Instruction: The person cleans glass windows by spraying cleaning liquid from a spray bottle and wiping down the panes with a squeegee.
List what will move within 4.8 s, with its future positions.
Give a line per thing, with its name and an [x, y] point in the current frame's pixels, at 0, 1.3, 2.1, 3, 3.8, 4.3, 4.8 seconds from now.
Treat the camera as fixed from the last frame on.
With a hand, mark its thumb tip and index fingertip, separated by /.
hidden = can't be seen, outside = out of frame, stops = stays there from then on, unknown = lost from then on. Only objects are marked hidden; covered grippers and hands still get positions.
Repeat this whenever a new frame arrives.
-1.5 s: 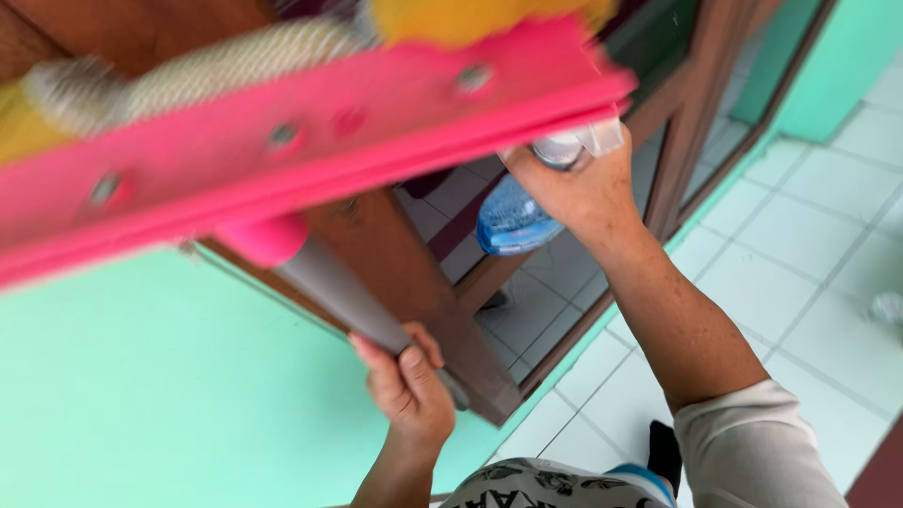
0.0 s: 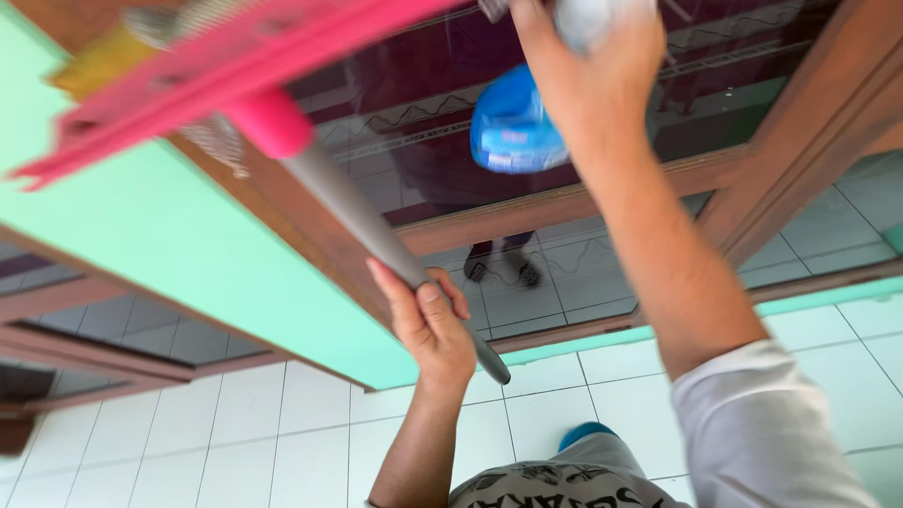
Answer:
pink squeegee with yellow sponge and grey handle: [303, 158] outside outside outside outside [526, 177] [492, 104]
blue spray bottle with white trigger: [536, 102] [853, 296] [876, 293] [831, 304] [672, 316] [644, 351] [582, 324]
left hand: [429, 291]/[375, 261] [719, 88]/[701, 42] outside outside [402, 44]/outside [524, 272]/[499, 237] [531, 265]/[546, 222]
right hand: [530, 32]/outside [839, 296]/[900, 245] [866, 289]/outside [817, 294]/[874, 243] [657, 311]/[707, 241] [629, 341]/[677, 285] [586, 333]/[597, 256]

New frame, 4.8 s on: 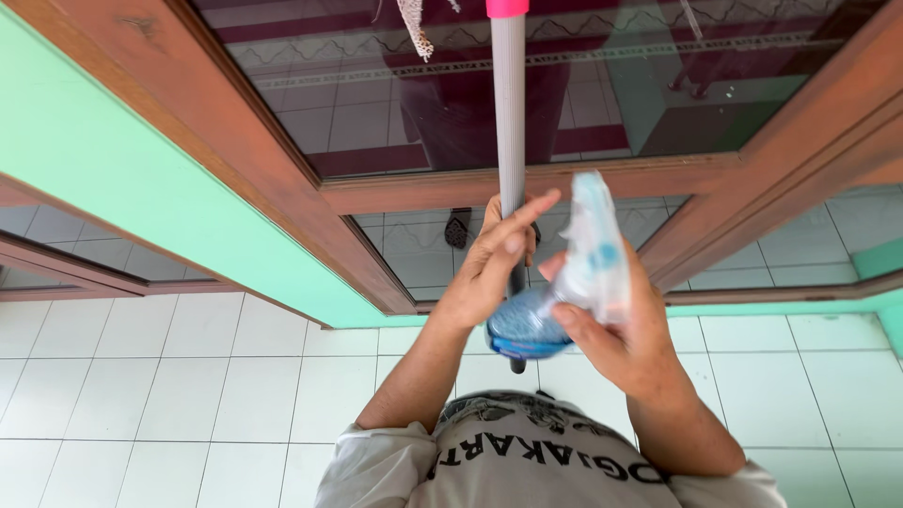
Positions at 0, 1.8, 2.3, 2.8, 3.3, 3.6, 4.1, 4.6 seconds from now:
pink squeegee with yellow sponge and grey handle: [508, 63] hidden outside [749, 72] outside [739, 78] outside [640, 155]
blue spray bottle with white trigger: [557, 296] [501, 352] [524, 355] [519, 353] [525, 343] [518, 357] [528, 357] [512, 302]
left hand: [519, 234]/[540, 194] [527, 384]/[529, 346] [528, 318]/[538, 341] [537, 368]/[530, 329] [549, 372]/[520, 304] [539, 378]/[529, 297] [544, 372]/[540, 302] [537, 314]/[526, 245]

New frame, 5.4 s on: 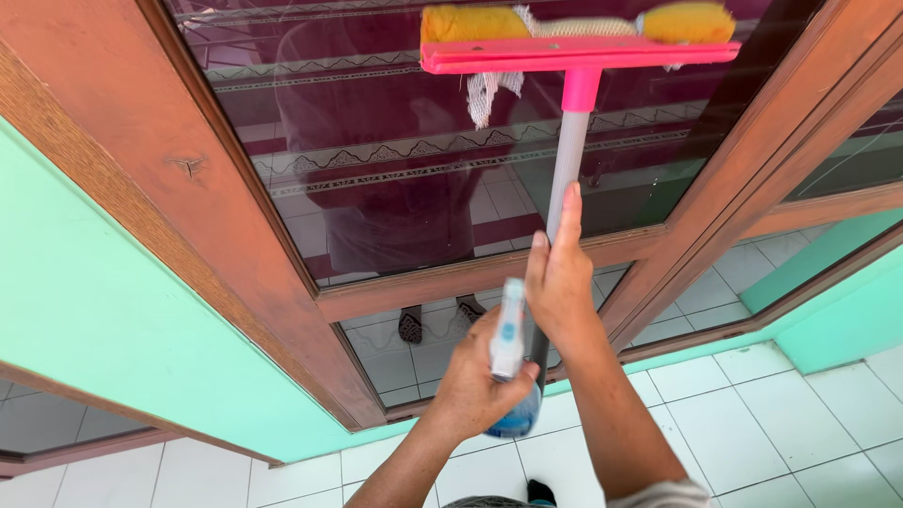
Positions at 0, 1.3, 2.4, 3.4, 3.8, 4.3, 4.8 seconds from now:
pink squeegee with yellow sponge and grey handle: [574, 127] [477, 85] [357, 69] [434, 189] [459, 278] [573, 200] [505, 282]
blue spray bottle with white trigger: [512, 370] [429, 429] [353, 462] [365, 485] [401, 482] [481, 415] [490, 375]
left hand: [528, 365]/[511, 304] [451, 438]/[452, 366] [371, 470]/[370, 401] [385, 499]/[384, 424] [420, 496]/[425, 429] [502, 419]/[495, 372] [512, 377]/[493, 324]
right hand: [541, 223]/[585, 168] [479, 284]/[502, 235] [355, 173]/[367, 119] [421, 258]/[438, 222] [459, 397]/[468, 371] [542, 310]/[568, 283] [518, 382]/[529, 355]

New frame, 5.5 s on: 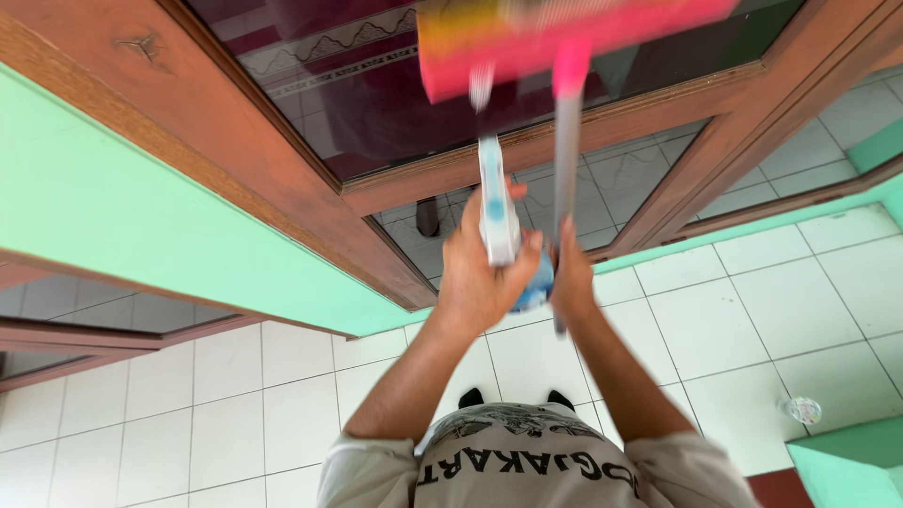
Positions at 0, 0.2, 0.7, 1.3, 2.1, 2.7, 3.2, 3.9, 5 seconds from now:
pink squeegee with yellow sponge and grey handle: [567, 113] [550, 145] [560, 274] [551, 31] [661, 26] [682, 58] [632, 132] [655, 56] [583, 159]
blue spray bottle with white trigger: [511, 243] [526, 189] [577, 155] [611, 207] [598, 266] [635, 332] [632, 332] [633, 333] [620, 337]
left hand: [536, 240]/[500, 180] [553, 183]/[511, 120] [613, 136]/[566, 67] [644, 227]/[591, 125] [632, 277]/[604, 208] [653, 345]/[642, 277] [653, 343]/[645, 280] [658, 345]/[649, 283] [644, 349]/[630, 281]
right hand: [548, 246]/[569, 214] [545, 279]/[558, 251] [549, 310]/[563, 280] [551, 217]/[569, 182] [621, 132]/[653, 93] [638, 201]/[665, 171] [615, 243]/[632, 215] [611, 186]/[640, 152] [599, 266]/[595, 233]

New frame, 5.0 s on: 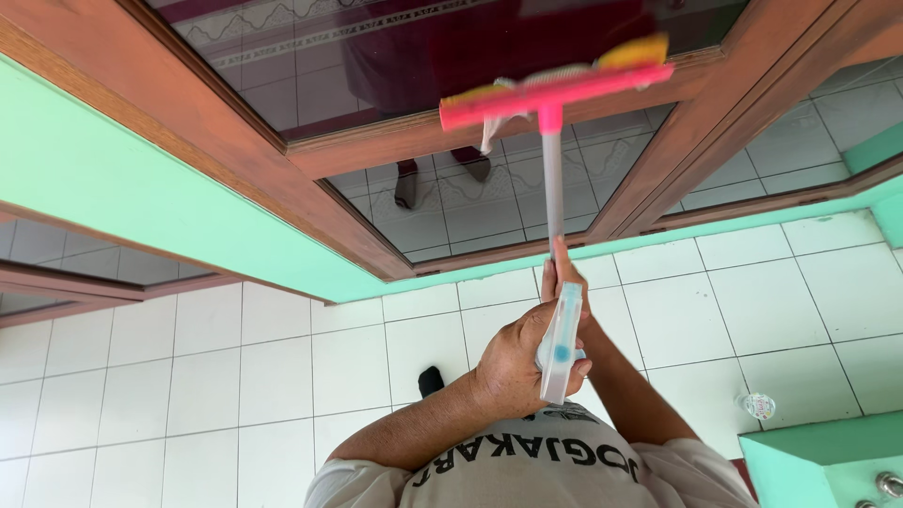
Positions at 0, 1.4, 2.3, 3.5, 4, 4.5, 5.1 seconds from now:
pink squeegee with yellow sponge and grey handle: [552, 148] [573, 92] [519, 155] [548, 84] [574, 156] [715, 47] [880, 4]
blue spray bottle with white trigger: [560, 353] [549, 346] [545, 345] [480, 326] [517, 313] [553, 299] [600, 296]
left hand: [585, 366]/[574, 294] [573, 359]/[563, 293] [568, 364]/[560, 296] [503, 336]/[487, 280] [538, 320]/[523, 265] [575, 311]/[562, 254] [619, 307]/[613, 247]
right hand: [563, 263]/[561, 229] [548, 186]/[573, 155] [509, 260]/[529, 230] [527, 173]/[548, 145] [570, 257]/[586, 230] [654, 177]/[692, 145] [765, 132]/[833, 94]

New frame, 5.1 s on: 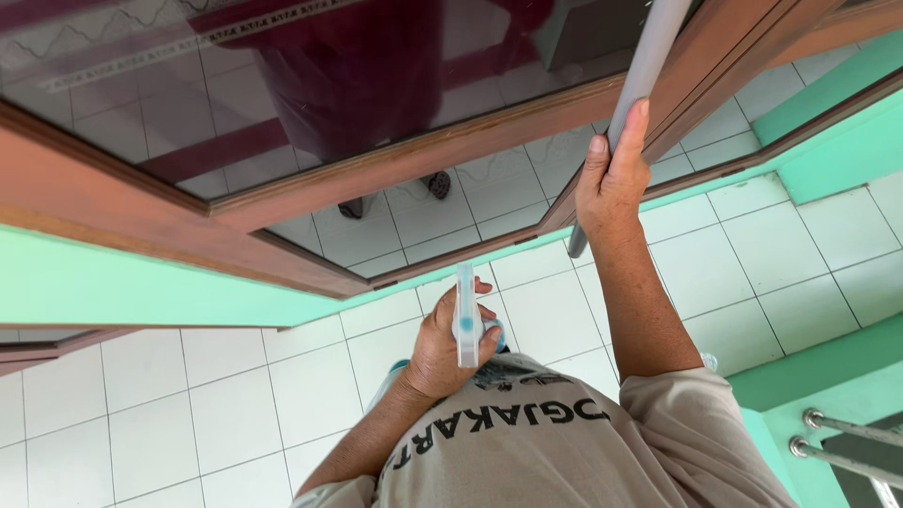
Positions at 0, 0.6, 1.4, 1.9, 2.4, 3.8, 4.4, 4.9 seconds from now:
pink squeegee with yellow sponge and grey handle: [657, 35] [575, 99] [560, 78] outside [549, 115] [544, 143] outside [490, 186]
blue spray bottle with white trigger: [474, 326] [488, 306] [476, 297] [479, 315] [498, 313] [517, 337] [485, 347] [460, 354]
left hand: [496, 332]/[478, 277] [510, 305]/[492, 255] [501, 300]/[471, 253] [501, 311]/[471, 265] [523, 317]/[501, 267] [539, 346]/[526, 291] [511, 358]/[495, 303] [480, 371]/[465, 315]
right hand: [597, 151]/[639, 115] [564, 222]/[585, 189] [535, 194]/[560, 159] outside [549, 216]/[560, 190] [539, 239]/[552, 211] [539, 93]/[589, 41] [476, 286]/[492, 253]

